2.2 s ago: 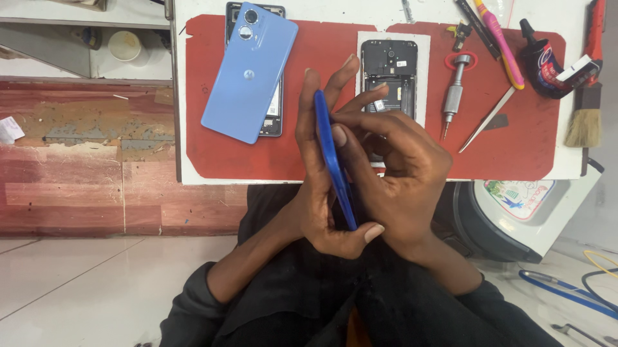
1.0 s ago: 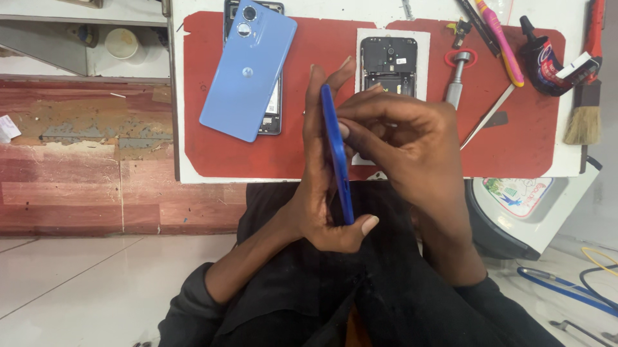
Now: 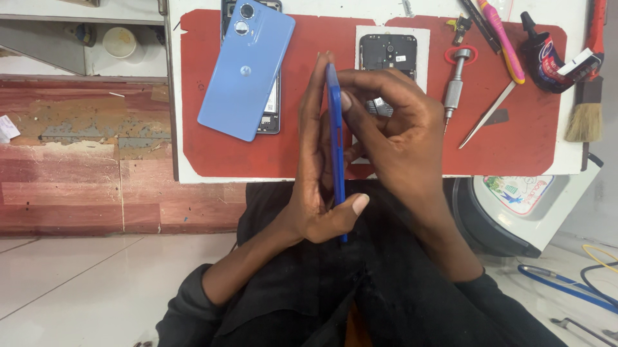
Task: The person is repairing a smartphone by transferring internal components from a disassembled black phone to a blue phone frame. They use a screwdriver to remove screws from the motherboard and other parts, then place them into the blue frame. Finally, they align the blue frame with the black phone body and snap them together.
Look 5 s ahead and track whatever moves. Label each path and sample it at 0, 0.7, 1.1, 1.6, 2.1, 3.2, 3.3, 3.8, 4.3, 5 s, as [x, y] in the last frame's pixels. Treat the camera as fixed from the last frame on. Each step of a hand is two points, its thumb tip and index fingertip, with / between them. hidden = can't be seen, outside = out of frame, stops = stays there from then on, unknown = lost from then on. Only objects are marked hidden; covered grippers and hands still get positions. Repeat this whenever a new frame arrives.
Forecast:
dark blue phone back frame: [337, 150] [331, 153] [323, 151] [313, 144] [320, 139] [313, 142] [313, 141] [315, 137] [314, 135] [333, 147]
black phone body with screen: [387, 94] [387, 94] [387, 94] [384, 95] [382, 89] [342, 130] [339, 131] [322, 135] [320, 135] [342, 155]
left hand: [368, 197]/[309, 82] [349, 185]/[312, 79] [352, 176]/[306, 76] [341, 171]/[291, 77] [342, 160]/[298, 70] [339, 167]/[287, 79] [340, 167]/[287, 80] [315, 149]/[291, 80] [299, 141]/[345, 102] [286, 135]/[368, 130]
right hand: [343, 102]/[336, 77] [338, 131]/[338, 76] [382, 111]/[396, 66] [372, 107]/[414, 80] [373, 97]/[414, 76] [347, 148]/[374, 102] [342, 150]/[371, 104] [330, 158]/[340, 111] [389, 123]/[399, 82] [393, 102]/[388, 78]

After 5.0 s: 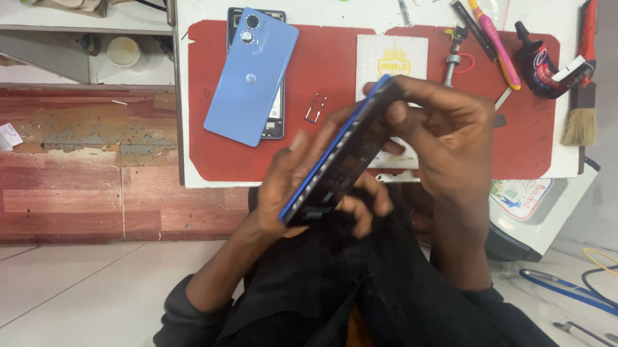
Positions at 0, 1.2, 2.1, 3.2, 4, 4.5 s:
dark blue phone back frame: [335, 148] [413, 105] [397, 119] [412, 117] [404, 120] [396, 144]
black phone body with screen: [345, 156] [413, 112] [397, 124] [409, 126] [401, 132] hidden
left hand: [290, 137]/[369, 133] [320, 139]/[334, 115] [305, 134]/[323, 115] [370, 137]/[368, 110] [341, 128]/[350, 106] [338, 142]/[360, 119]
right hand: [393, 105]/[387, 83] [461, 91]/[459, 84] [461, 103]/[447, 98] [429, 108]/[435, 98] [446, 149]/[464, 99] [448, 150]/[455, 121]

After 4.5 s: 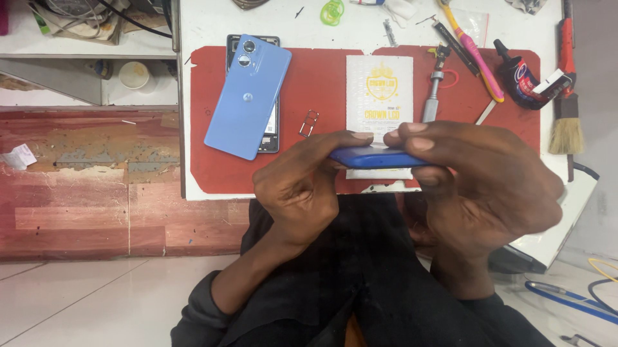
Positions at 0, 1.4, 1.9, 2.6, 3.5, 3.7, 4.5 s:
dark blue phone back frame: [379, 157] [314, 140] [332, 138] [324, 128] hidden hidden hidden
black phone body with screen: hidden [314, 148] [331, 146] [320, 128] hidden hidden hidden
white Crown LCD sleeve: [380, 117] [380, 117] [380, 117] [410, 93] [339, 145] [347, 151] [347, 149]
left hand: [329, 157]/[347, 136] [345, 153]/[327, 136] [354, 155]/[337, 127] [304, 116]/[299, 89] [338, 137]/[307, 98] [348, 142]/[323, 103] [345, 138]/[326, 96]
right hand: [416, 161]/[426, 135] [358, 153]/[370, 132] [359, 151]/[371, 119] [405, 117]/[443, 60] unknown

